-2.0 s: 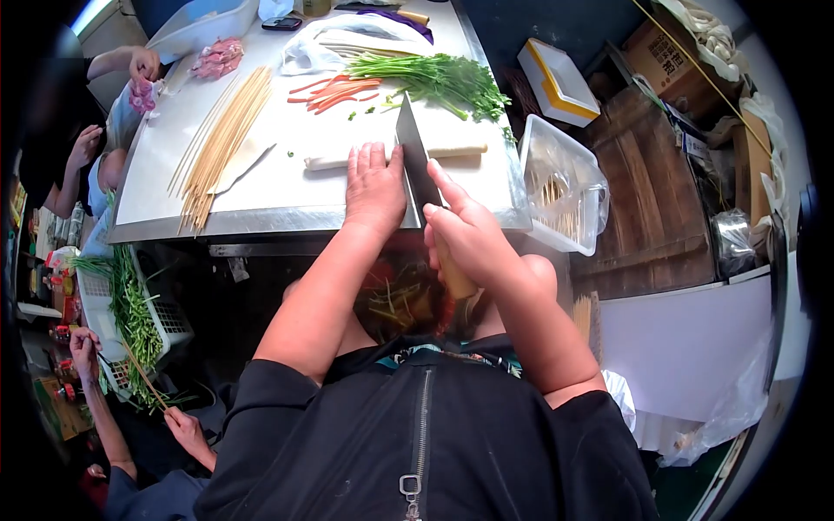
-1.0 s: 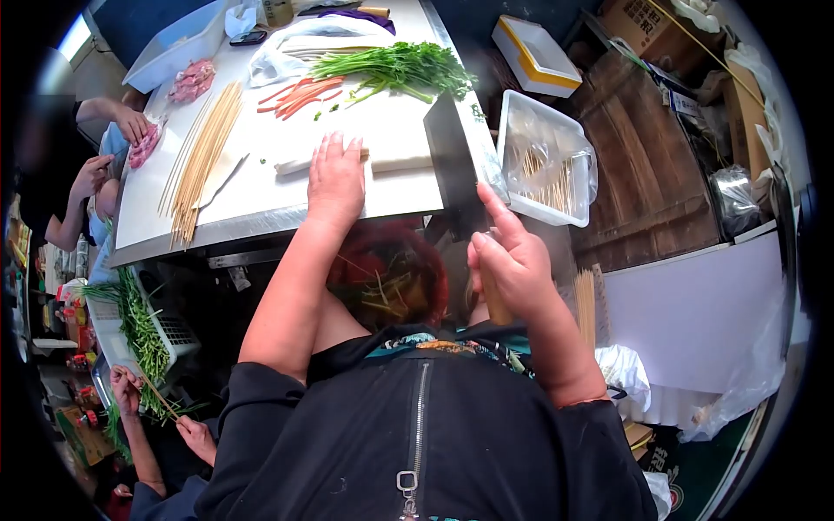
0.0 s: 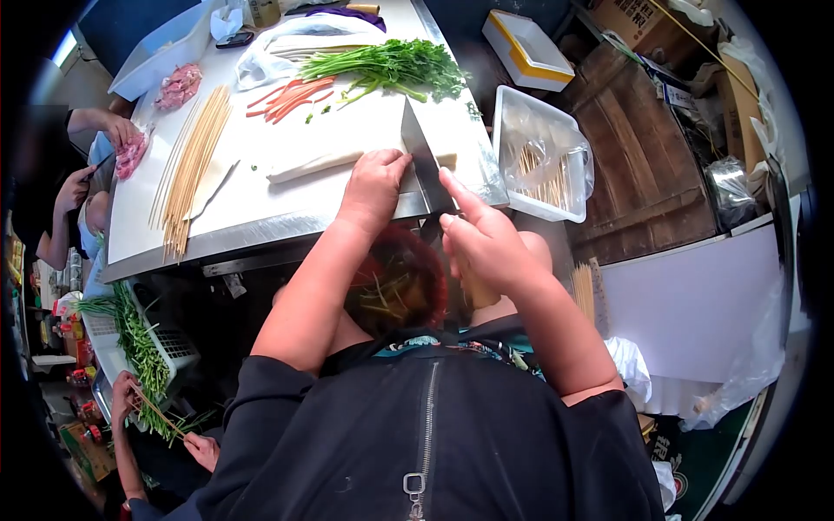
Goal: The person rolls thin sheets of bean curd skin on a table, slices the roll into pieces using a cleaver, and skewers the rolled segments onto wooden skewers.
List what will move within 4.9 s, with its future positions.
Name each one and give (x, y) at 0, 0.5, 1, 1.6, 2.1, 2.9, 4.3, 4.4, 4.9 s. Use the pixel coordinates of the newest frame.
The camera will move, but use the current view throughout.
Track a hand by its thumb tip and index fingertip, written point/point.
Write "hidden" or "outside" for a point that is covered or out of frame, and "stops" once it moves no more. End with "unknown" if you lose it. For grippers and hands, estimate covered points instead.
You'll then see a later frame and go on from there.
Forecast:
cleaver with wooden handle: (427, 169) (470, 171) (457, 173) (450, 160) (435, 170) (405, 179) (317, 187) (314, 180) (351, 180)
long bean curd skin roll: (354, 156) (354, 158) (352, 158) (351, 157) (366, 164) (362, 162) (309, 169) (308, 170) (322, 165)
left hand: (400, 173)/(408, 158) (401, 177)/(427, 154) (404, 177)/(427, 158) (406, 174)/(426, 156) (380, 185)/(363, 125) (372, 180)/(385, 164) (309, 181)/(310, 161) stops
right hand: (444, 221)/(441, 177) (483, 231)/(486, 180) (473, 242)/(474, 193) (468, 212)/(465, 170) (456, 233)/(456, 181) (424, 231)/(423, 183) (326, 234)/(332, 185) (320, 222)/(326, 176) (368, 239)/(372, 181)

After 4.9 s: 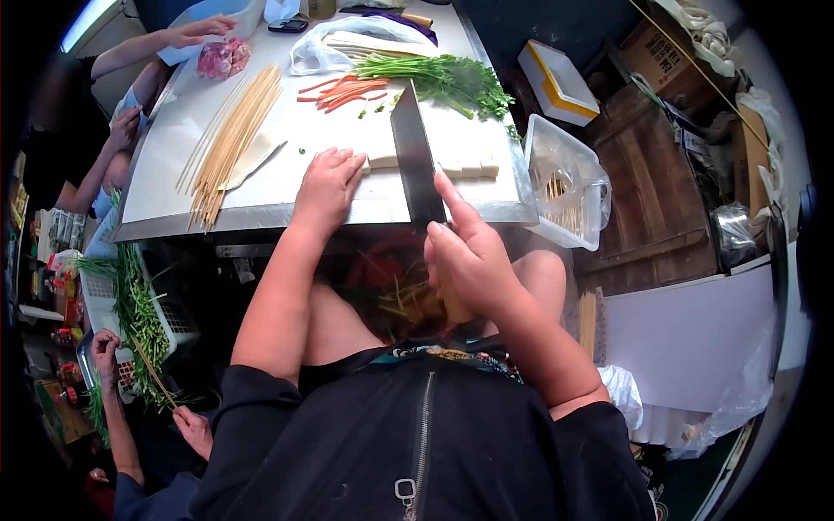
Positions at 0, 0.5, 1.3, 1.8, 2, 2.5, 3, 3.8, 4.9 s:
cleaver with wooden handle: (420, 176) (426, 181) (381, 171) (345, 186) (340, 180) (355, 151) (542, 105) (442, 26) (496, 45)
long bean curd skin roll: (374, 160) (372, 164) (354, 170) (334, 170) (329, 169) (335, 166) hidden hidden hidden
rolled bean curd skin piece: (489, 168) (489, 168) (489, 168) (489, 168) (489, 168) (489, 168) (489, 168) (489, 168) (509, 108)
left hand: (359, 171)/(361, 156) (382, 175)/(386, 151) (340, 190)/(315, 132) (336, 185)/(331, 150) (337, 179)/(338, 159) (337, 178)/(337, 159) (357, 158)/(318, 116) (451, 186)/(466, 163) (480, 143)/(492, 123)
right hand: (430, 232)/(435, 181) (426, 241)/(429, 195) (401, 222)/(404, 173) (366, 238)/(372, 191) (359, 228)/(369, 185) (365, 195)/(377, 148) (542, 159)/(550, 122) (465, 57)/(464, 47) (513, 107)/(515, 103)

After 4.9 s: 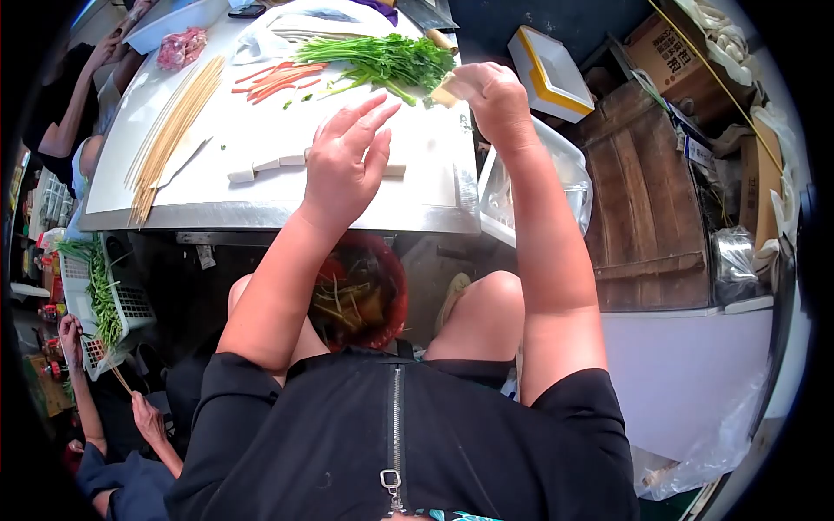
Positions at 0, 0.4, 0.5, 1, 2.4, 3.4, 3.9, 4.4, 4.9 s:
rolled bean curd skin piece: (447, 91) (435, 173) (435, 175) (437, 189) (429, 207) (425, 168) (472, 276) (431, 212) (429, 211)
left hand: (383, 137)/(396, 110) (425, 180)/(426, 169) (427, 185)/(427, 174) (427, 200)/(428, 191) (432, 220)/(426, 197) (418, 189)/(423, 162) (444, 275)/(465, 269) (417, 215)/(419, 200) (418, 218)/(419, 199)
right hand: (450, 90)/(455, 85) (441, 195)/(436, 185) (443, 201)/(436, 190) (445, 207)/(445, 176) (440, 213)/(439, 201) (435, 178)/(428, 158) (509, 276)/(491, 258) (545, 370)/(544, 371) (558, 363)/(557, 367)

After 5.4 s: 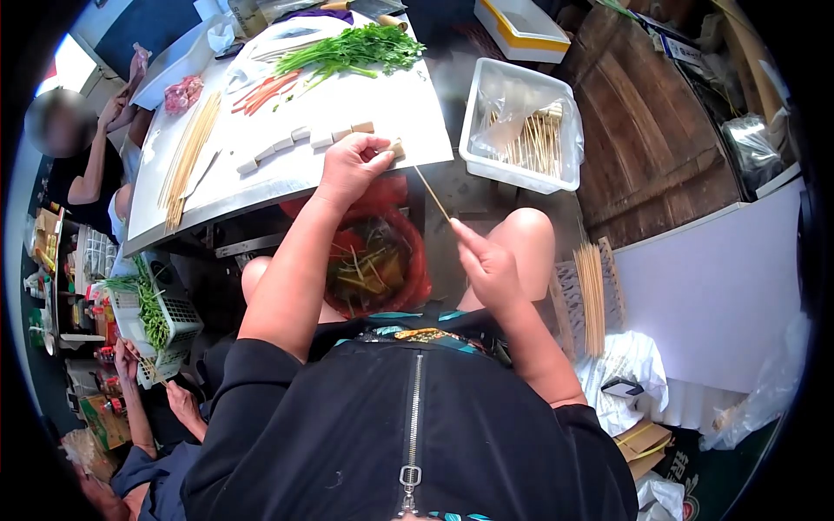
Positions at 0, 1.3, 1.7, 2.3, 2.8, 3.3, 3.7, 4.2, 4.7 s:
rolled bean curd skin piece: (396, 148) (398, 151) (408, 91) hidden hidden (402, 93) stops
rolled bean curd skin piece: (362, 128) (362, 128) (360, 127) (358, 126) (358, 117) (377, 141) (378, 144) (386, 142) (374, 154)
wooden skewer: (435, 198) (416, 181) (426, 107) hidden hidden (402, 102) stops
left hand: (391, 156)/(387, 145) (392, 157)/(389, 148) (410, 99)/(407, 83) (329, 110)/(328, 95) (343, 123)/(343, 110) (374, 155)/(374, 147) (376, 156)/(374, 155) (378, 153)/(373, 146) (378, 160)/(369, 151)
right hand: (465, 250)/(459, 221) (432, 215)/(426, 193) (431, 118)/(428, 113) (368, 128)/(365, 114) (383, 126)/(377, 114) (392, 153)/(382, 142) (392, 156)/(389, 144) (389, 148)/(385, 138) (387, 157)/(388, 149)

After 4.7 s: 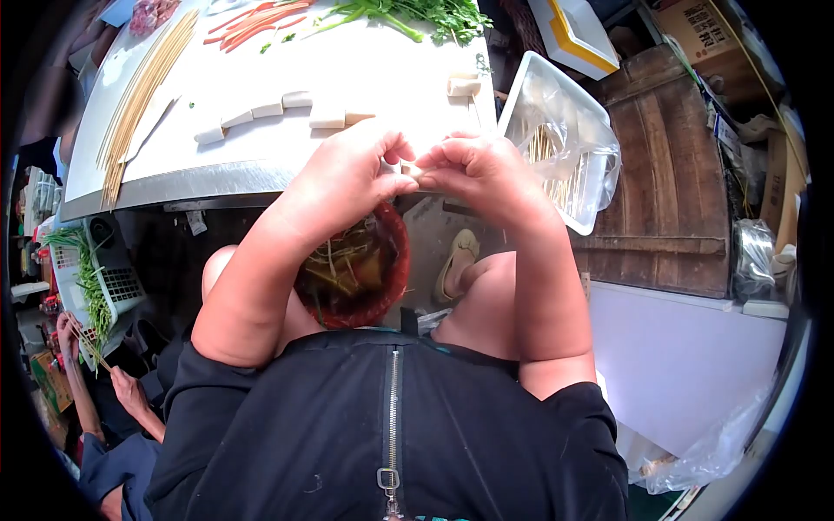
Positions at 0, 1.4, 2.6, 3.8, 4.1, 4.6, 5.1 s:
rolled bean curd skin piece: (463, 86) (463, 86) (476, 180) (450, 84) stops
rolled bean curd skin piece: (409, 169) (402, 111) (431, 97) (446, 71) stops
rolled bean curd skin piece: (360, 117) (360, 117) (360, 117) (360, 117) (364, 112) (396, 68) (395, 127)
wooden skewer: (474, 113) hidden (499, 212) (472, 116) (471, 113) (470, 110) (469, 106)
left hand: (414, 181)/(400, 161) (401, 133)/(399, 111) (431, 101)/(425, 87) (346, 38)/(355, 20) (299, 75)/(306, 53) (307, 75)/(314, 53) (387, 134)/(392, 115)
right hand: (425, 178)/(427, 164) (411, 121)/(404, 88) (512, 260)/(513, 235) (486, 146)/(485, 131) (367, 119)/(365, 96) (401, 64)/(408, 57) (414, 149)/(401, 139)

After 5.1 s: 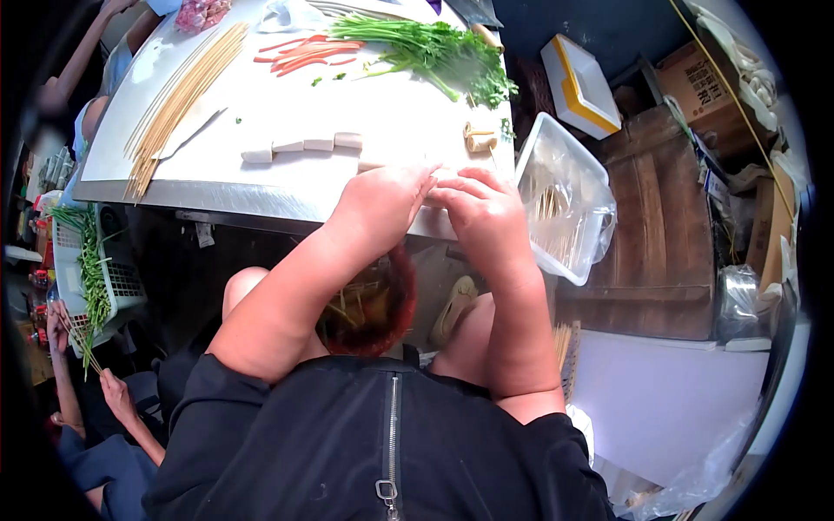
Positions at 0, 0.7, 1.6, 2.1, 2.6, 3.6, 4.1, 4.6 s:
rolled bean curd skin piece: (481, 142) (481, 142) (481, 142) (481, 142) (481, 142) (481, 142) (481, 142) (482, 236)
rolled bean curd skin piece: (478, 130) (478, 130) (478, 130) (478, 130) (478, 130) (478, 130) (478, 130) (479, 222)
rolled bean curd skin piece: (435, 180) (439, 190) (431, 211) (436, 195) (434, 193) (416, 154) (454, 173) (448, 159)
wooden skewer: (494, 165) (494, 165) (494, 165) (494, 165) (494, 165) (499, 176) (501, 182) (502, 262)
left hand: (431, 186)/(435, 170) (430, 213)/(424, 203) (426, 218)/(424, 201) (434, 200)/(434, 184) (425, 200)/(424, 183) (401, 169)/(395, 130) (459, 184)/(448, 170) (446, 153)/(440, 146)
right hand: (451, 202)/(441, 191) (450, 215)/(450, 197) (446, 222)/(446, 212) (451, 208)/(452, 195) (443, 201)/(446, 191) (434, 158)/(428, 130) (499, 198)/(514, 178) (509, 296)/(511, 278)

